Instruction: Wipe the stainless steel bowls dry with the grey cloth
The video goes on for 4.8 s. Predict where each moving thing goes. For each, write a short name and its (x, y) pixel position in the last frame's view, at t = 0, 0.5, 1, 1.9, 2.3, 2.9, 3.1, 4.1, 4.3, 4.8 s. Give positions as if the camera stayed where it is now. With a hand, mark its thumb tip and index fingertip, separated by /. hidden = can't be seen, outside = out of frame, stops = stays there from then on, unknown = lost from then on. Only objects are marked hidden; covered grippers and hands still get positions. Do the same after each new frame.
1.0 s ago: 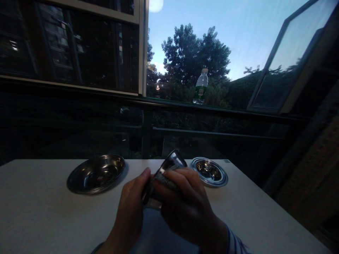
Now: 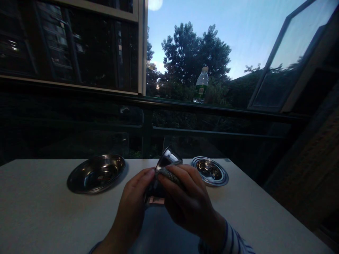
stainless steel bowl: (162, 177) (160, 181) (160, 188) (163, 193) (163, 192) (161, 186) (162, 189) (160, 183) (158, 177) (159, 183)
grey cloth: (169, 176) (163, 181) (164, 181) (175, 174) (175, 173) (162, 184) (178, 169) (177, 169) (162, 182) (175, 172)
left hand: (155, 169)/(163, 170) (150, 169)/(156, 168) (156, 168)/(160, 176) (158, 172)/(166, 180) (157, 169)/(164, 174) (157, 170)/(161, 183) (157, 169)/(163, 180) (157, 166)/(165, 172) (156, 166)/(162, 166) (157, 167)/(162, 169)
right hand: (167, 193)/(158, 177) (162, 200)/(152, 184) (163, 197)/(154, 183) (172, 183)/(163, 176) (172, 183)/(164, 175) (163, 197)/(155, 186) (178, 178)/(168, 168) (175, 180)/(166, 169) (162, 200)/(153, 186) (175, 180)/(166, 169)

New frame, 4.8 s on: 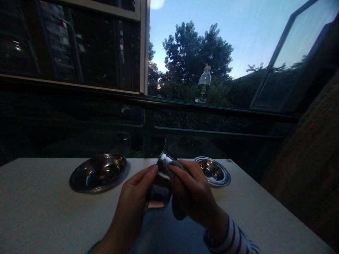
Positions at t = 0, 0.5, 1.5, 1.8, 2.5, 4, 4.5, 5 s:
stainless steel bowl: (161, 183) (163, 185) (160, 188) (163, 188) (160, 174) (164, 182) (164, 186) (163, 184)
grey cloth: (177, 172) (173, 175) (163, 183) (179, 176) (172, 174) (181, 169) (168, 178) (164, 182)
left hand: (159, 167)/(164, 169) (164, 172)/(169, 175) (159, 168)/(165, 173) (163, 170)/(170, 179) (156, 165)/(162, 163) (158, 169)/(163, 178) (161, 171)/(163, 186) (160, 169)/(164, 182)
right hand: (176, 180)/(167, 169) (176, 184)/(166, 172) (164, 203)/(152, 190) (176, 181)/(168, 168) (168, 191)/(160, 173) (179, 182)/(169, 168) (172, 194)/(161, 181) (168, 196)/(157, 184)

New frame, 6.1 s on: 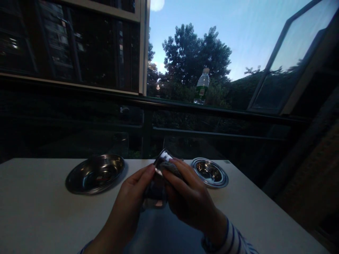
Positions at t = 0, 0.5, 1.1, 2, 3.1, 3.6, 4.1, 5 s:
stainless steel bowl: (158, 181) (159, 178) (160, 178) (160, 184) (158, 179) (159, 182) (157, 183) (157, 190)
grey cloth: (171, 169) (159, 180) (158, 182) (166, 175) (155, 186) stops
left hand: (156, 166)/(162, 164) (153, 166)/(159, 166) (155, 169)/(159, 171) (159, 172)/(164, 178) (157, 169)/(160, 167) (158, 168)/(163, 170) (154, 168)/(159, 170) (159, 168)/(163, 176)
right hand: (169, 192)/(161, 173) (164, 200)/(154, 183) (165, 202)/(152, 187) (171, 190)/(160, 175) (160, 205)/(150, 191) (158, 209)/(149, 195) stops

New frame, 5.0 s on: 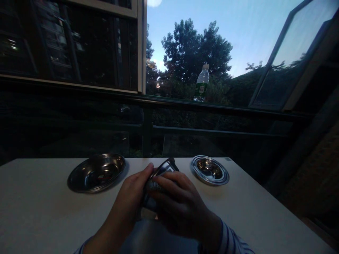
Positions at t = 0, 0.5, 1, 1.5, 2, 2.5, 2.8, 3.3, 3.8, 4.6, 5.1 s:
stainless steel bowl: (157, 188) (155, 189) (157, 192) (155, 193) (155, 192) (158, 186) (158, 185) (154, 186) (153, 185) (154, 181) (155, 187)
grey cloth: (154, 186) (165, 173) (171, 173) (166, 175) (162, 180) (163, 180) (158, 184) (156, 182) (156, 182) (156, 181) (166, 173)
left hand: (158, 166)/(163, 175) (161, 168)/(164, 172) (161, 167)/(165, 180) (158, 166)/(164, 175) (159, 167)/(164, 175) (159, 168)/(164, 171) (158, 168)/(162, 169) (156, 166)/(159, 167) (155, 165)/(157, 166) (153, 162)/(158, 169) (157, 165)/(157, 183)
right hand: (158, 205)/(150, 191) (165, 190)/(157, 176) (167, 188)/(159, 178) (164, 191)/(156, 180) (161, 199)/(153, 186) (161, 199)/(153, 185) (160, 203)/(151, 187) (160, 204)/(153, 183) (160, 202)/(152, 181) (160, 201)/(150, 185) (165, 192)/(158, 178)

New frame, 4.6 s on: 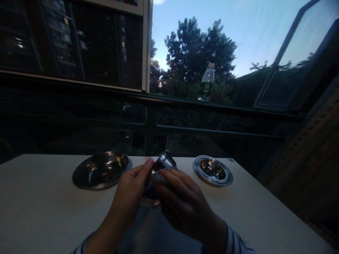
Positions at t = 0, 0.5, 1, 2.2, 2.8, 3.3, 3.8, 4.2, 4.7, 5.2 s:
stainless steel bowl: (158, 180) (160, 186) (162, 188) (163, 190) (164, 187) (161, 187) (159, 187) (159, 183) (158, 185) (159, 187)
grey cloth: (160, 179) (170, 172) (180, 175) (180, 175) (183, 186) (179, 175) (177, 171) (164, 176) (171, 167) (179, 168)
left hand: (157, 161)/(162, 167) (161, 164)/(161, 182) (161, 165)/(162, 184) (164, 169)/(166, 180) (164, 169)/(165, 174) (163, 167)/(164, 170) (157, 162)/(159, 167) (155, 161)/(157, 166) (154, 162)/(155, 167) (156, 164)/(158, 170)
right hand: (164, 200)/(154, 184) (169, 191)/(162, 177) (177, 181)/(170, 169) (177, 181)/(169, 170) (184, 171)/(176, 161) (176, 183)/(167, 170) (175, 183)/(166, 170) (168, 195)/(158, 181) (174, 184)/(164, 172) (179, 177)/(169, 162)

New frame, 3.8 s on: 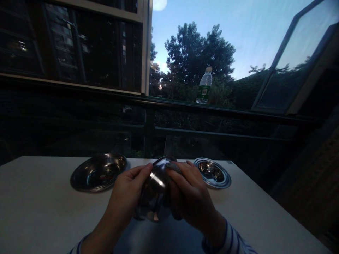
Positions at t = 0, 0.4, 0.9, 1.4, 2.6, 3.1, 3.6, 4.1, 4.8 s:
stainless steel bowl: (156, 190) (156, 186) (155, 188) (156, 190) (157, 192) (152, 176) (157, 180) (158, 183) (157, 194)
grey cloth: (174, 174) (161, 179) (168, 170) (176, 171) (178, 168) (185, 178) (191, 179) (189, 182) (166, 183)
left hand: (155, 165)/(156, 170) (153, 164)/(154, 168) (152, 164)/(153, 170) (154, 166)/(155, 172) (145, 163)/(147, 166) (130, 157)/(135, 156) (138, 159)/(144, 160) (142, 160)/(144, 162) (150, 165)/(152, 168)
right hand: (172, 185)/(163, 173) (165, 198)/(156, 184) (171, 187)/(161, 175) (176, 180)/(167, 165) (184, 173)/(175, 158) (186, 169)/(182, 152) (189, 168)/(185, 152) (188, 168)/(182, 155) (169, 197)/(156, 183)

